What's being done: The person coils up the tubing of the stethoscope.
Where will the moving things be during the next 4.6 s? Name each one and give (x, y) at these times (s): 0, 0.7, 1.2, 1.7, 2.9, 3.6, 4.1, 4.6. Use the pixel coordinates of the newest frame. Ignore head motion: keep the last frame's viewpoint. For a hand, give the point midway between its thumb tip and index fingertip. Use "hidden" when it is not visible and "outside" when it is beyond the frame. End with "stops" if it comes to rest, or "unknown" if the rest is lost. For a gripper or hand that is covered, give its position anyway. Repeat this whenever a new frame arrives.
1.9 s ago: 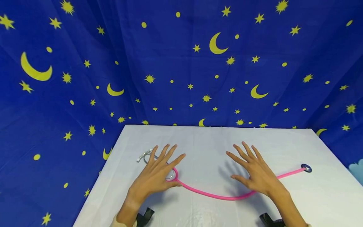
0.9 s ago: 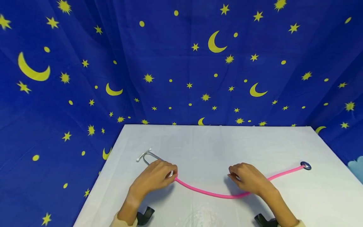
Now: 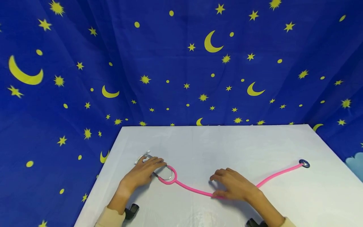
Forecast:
pink stethoscope: (197, 191) (195, 192) (199, 176) (208, 163) (205, 176) (213, 187) (216, 170) (212, 152)
left hand: (157, 168) (155, 169) (161, 165) (171, 157) (179, 163) (197, 178) (200, 169) (197, 158)
right hand: (210, 189) (205, 192) (211, 184) (218, 167) (210, 189) (202, 169) (203, 159) unknown

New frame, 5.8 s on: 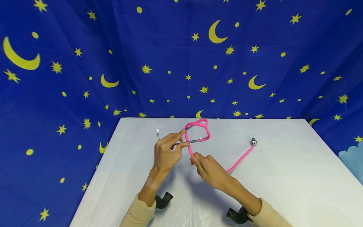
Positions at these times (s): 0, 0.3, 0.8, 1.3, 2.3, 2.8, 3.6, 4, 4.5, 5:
pink stethoscope: (196, 127) (198, 130) (200, 136) (206, 147) (222, 158) (210, 139) (203, 137) (192, 134) (201, 148) (207, 163)
left hand: (186, 137) (188, 138) (186, 144) (193, 149) (203, 160) (192, 147) (185, 144) (177, 141) (186, 152) (194, 160)
right hand: (191, 163) (195, 168) (201, 178) (203, 167) (215, 144) (202, 144) (198, 158) (201, 169) (207, 168) (208, 154)

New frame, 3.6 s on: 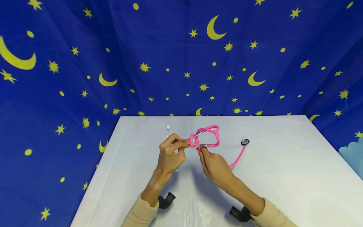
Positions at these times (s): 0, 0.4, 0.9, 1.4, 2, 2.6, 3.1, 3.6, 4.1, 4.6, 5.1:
pink stethoscope: (202, 135) (191, 132) (201, 146) (206, 161) (210, 152) (205, 142) (194, 133) (194, 134) (198, 137) (198, 137) (193, 139)
left hand: (184, 143) (176, 140) (185, 150) (193, 158) (195, 157) (189, 146) (180, 139) (180, 139) (182, 142) (183, 142) (179, 144)
right hand: (198, 156) (200, 167) (206, 166) (207, 152) (206, 144) (197, 144) (196, 154) (202, 157) (199, 165) (201, 167) (201, 175)

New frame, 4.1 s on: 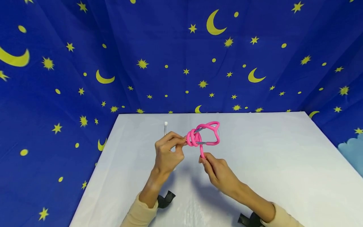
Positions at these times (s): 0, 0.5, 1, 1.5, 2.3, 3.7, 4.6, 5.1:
pink stethoscope: (198, 135) (198, 136) (193, 138) (202, 153) (215, 161) (198, 137) (199, 137) (202, 139)
left hand: (182, 140) (183, 140) (178, 142) (190, 152) (199, 160) (183, 140) (183, 140) (187, 143)
right hand: (199, 163) (201, 165) (201, 174) (207, 164) (217, 146) (204, 145) (206, 166) (208, 164)

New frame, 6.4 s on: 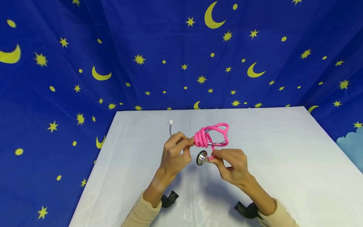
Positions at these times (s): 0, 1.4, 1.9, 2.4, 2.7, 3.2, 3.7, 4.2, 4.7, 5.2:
pink stethoscope: (206, 137) (210, 139) (209, 138) (209, 139) (207, 140) (206, 141) (205, 140) (202, 140) (201, 144) hidden
right hand: (209, 159) (220, 149) (224, 145) (226, 136) (220, 137) (218, 139) (217, 138) (212, 140) (209, 144) unknown

